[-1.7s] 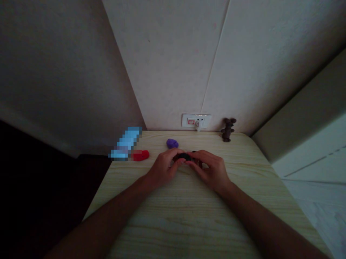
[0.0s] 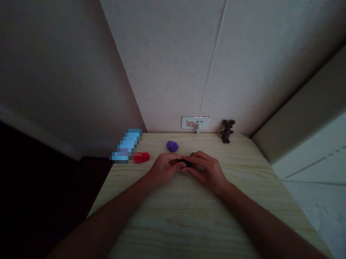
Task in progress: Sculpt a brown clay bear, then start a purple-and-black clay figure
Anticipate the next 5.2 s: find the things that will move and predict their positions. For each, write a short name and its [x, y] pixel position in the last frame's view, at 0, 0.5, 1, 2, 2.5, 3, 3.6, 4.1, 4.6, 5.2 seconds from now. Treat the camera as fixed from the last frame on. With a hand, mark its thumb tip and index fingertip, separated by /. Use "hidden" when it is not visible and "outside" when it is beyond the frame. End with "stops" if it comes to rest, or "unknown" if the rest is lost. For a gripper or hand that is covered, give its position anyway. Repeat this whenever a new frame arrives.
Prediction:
left hand: [188, 165]/[191, 163] [189, 163]/[192, 162] [188, 161]/[189, 160] [188, 161]/[189, 153] [186, 159]/[190, 156] [187, 159]/[189, 160] [186, 159]/[186, 157] [184, 157]/[184, 156] [188, 162]/[188, 158] [187, 160]/[186, 158]
right hand: [184, 170]/[181, 159] [186, 167]/[183, 163] [185, 165]/[183, 157] [186, 166]/[185, 157] [186, 162]/[187, 160] [187, 164]/[184, 160] stops

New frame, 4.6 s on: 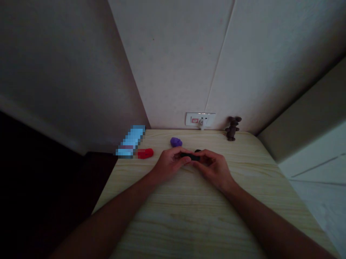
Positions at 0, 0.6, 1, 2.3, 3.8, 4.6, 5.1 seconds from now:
elongated black clay piece: [190, 156] [190, 156] [189, 158] [191, 179] stops
purple clay piece: [176, 142] [176, 142] [176, 142] [176, 142] [193, 154] [193, 152] [199, 157]
left hand: [192, 158]/[192, 154] [190, 156]/[190, 155] [190, 158]/[188, 158] [188, 162]/[189, 157] [199, 161]/[192, 154] [194, 154]/[192, 147] [195, 153]/[197, 149]
right hand: [188, 163]/[191, 158] [188, 162]/[189, 157] [188, 164]/[190, 156] [208, 146]/[204, 152] [199, 153]/[198, 161] [191, 160]/[193, 150] [196, 157]/[197, 156]

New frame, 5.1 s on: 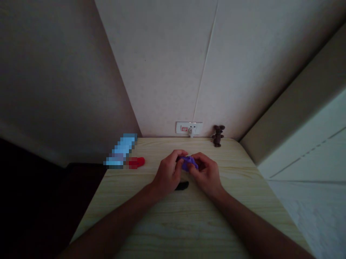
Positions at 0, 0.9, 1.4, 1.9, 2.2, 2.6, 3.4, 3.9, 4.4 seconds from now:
purple clay piece: [189, 163] [198, 118] [204, 132] [216, 135] [213, 136] [196, 137] [199, 129] [197, 125] [201, 142]
left hand: [186, 160]/[188, 156] [193, 114]/[194, 119] [199, 111]/[196, 126] [213, 121]/[209, 128] [208, 115]/[204, 131] [199, 112]/[197, 132] [205, 111]/[195, 128] [197, 110]/[194, 125] [203, 114]/[193, 131]
right hand: [187, 164]/[188, 163] [193, 113]/[190, 122] [192, 125]/[193, 129] [215, 105]/[211, 128] [215, 105]/[209, 126] [196, 127]/[197, 124] [211, 110]/[204, 126] [199, 122]/[197, 122] [205, 111]/[202, 132]

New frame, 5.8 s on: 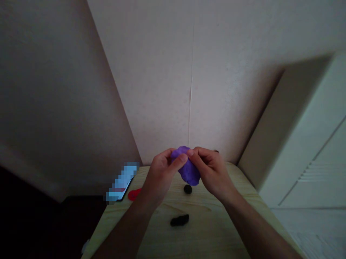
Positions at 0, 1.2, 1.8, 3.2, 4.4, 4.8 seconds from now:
purple clay piece: [188, 165] [189, 156] [188, 162] [187, 158] [184, 155] [186, 161]
left hand: [187, 152]/[187, 158] [187, 153]/[190, 152] [183, 150]/[185, 160] [181, 147]/[186, 155] [186, 150]/[188, 157] [193, 162]/[191, 166]
right hand: [187, 149]/[191, 166] [193, 143]/[192, 157] [195, 143]/[197, 166] [194, 144]/[194, 168] [191, 149]/[189, 163] [185, 155]/[188, 167]

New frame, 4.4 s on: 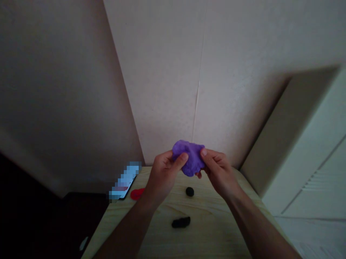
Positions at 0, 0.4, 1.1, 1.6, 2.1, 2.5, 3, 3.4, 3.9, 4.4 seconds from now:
purple clay piece: [189, 157] [191, 163] [185, 165] [188, 159] [191, 156] [191, 156] [188, 155] [188, 151] [191, 151] [192, 153]
left hand: [192, 153]/[194, 160] [199, 164]/[196, 168] [189, 156]/[187, 163] [197, 164]/[192, 168] [191, 156]/[193, 160] [186, 149]/[191, 160] [186, 150]/[188, 157] [193, 158]/[190, 158] [193, 157]/[191, 159] [189, 155]/[188, 162]
right hand: [197, 152]/[194, 166] [190, 158]/[192, 170] [190, 159]/[191, 175] [191, 156]/[192, 167] [198, 150]/[196, 166] [201, 150]/[203, 167] [194, 154]/[195, 165] [197, 152]/[196, 165] [186, 166]/[192, 169] [191, 160]/[192, 164]

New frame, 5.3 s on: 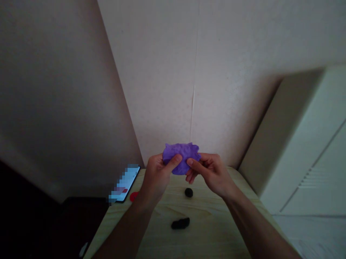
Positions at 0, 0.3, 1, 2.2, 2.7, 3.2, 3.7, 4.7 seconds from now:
purple clay piece: [181, 158] [178, 157] [181, 159] [195, 152] [182, 166] [184, 165] [184, 168] [180, 177]
left hand: [182, 154]/[180, 163] [180, 151]/[179, 160] [185, 154]/[184, 159] [189, 167]/[173, 137] [186, 156]/[183, 159] [190, 166]/[185, 151] [187, 164]/[183, 150] [167, 144]/[170, 163]
right hand: [186, 160]/[186, 171] [192, 154]/[185, 171] [193, 150]/[191, 169] [197, 144]/[202, 163] [189, 158]/[184, 159] [192, 161]/[187, 154] [199, 163]/[185, 166] [179, 167]/[175, 170]

